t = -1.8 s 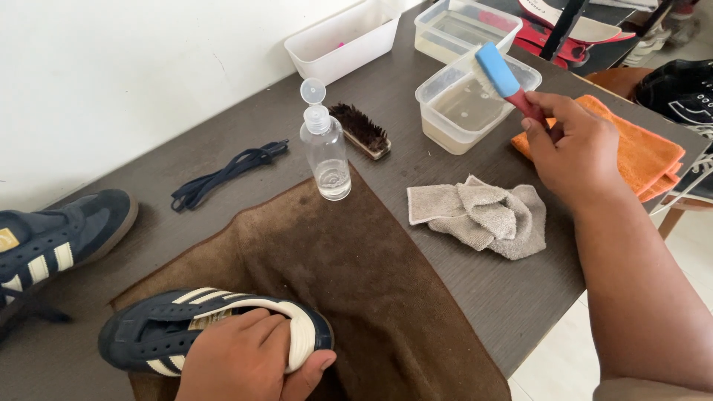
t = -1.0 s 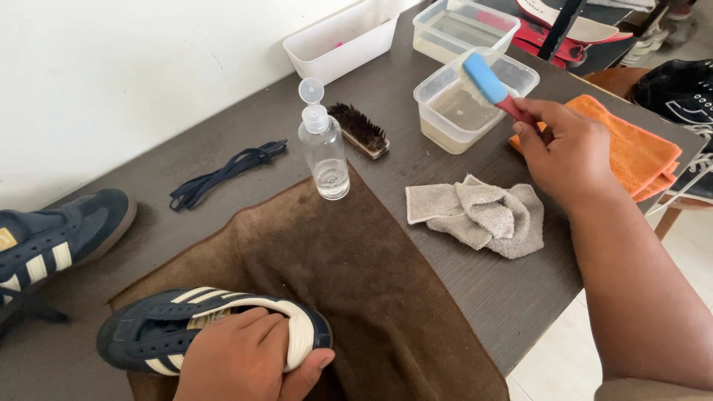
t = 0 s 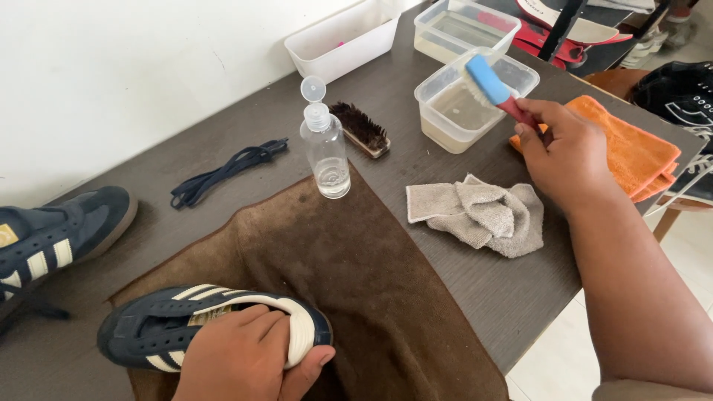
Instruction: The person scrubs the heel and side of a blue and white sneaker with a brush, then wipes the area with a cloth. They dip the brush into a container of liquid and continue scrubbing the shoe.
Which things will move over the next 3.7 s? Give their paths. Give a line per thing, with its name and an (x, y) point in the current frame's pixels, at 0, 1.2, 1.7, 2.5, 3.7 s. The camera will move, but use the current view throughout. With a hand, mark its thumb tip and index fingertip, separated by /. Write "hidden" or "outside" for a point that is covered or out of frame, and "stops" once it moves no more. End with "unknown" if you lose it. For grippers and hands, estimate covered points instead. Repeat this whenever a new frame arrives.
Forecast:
blue and red scrub brush: (502, 98) (518, 87) (511, 92) (502, 96) (505, 95)
right hand: (524, 126)/(523, 102) (537, 117)/(535, 91) (531, 119)/(526, 92) stops

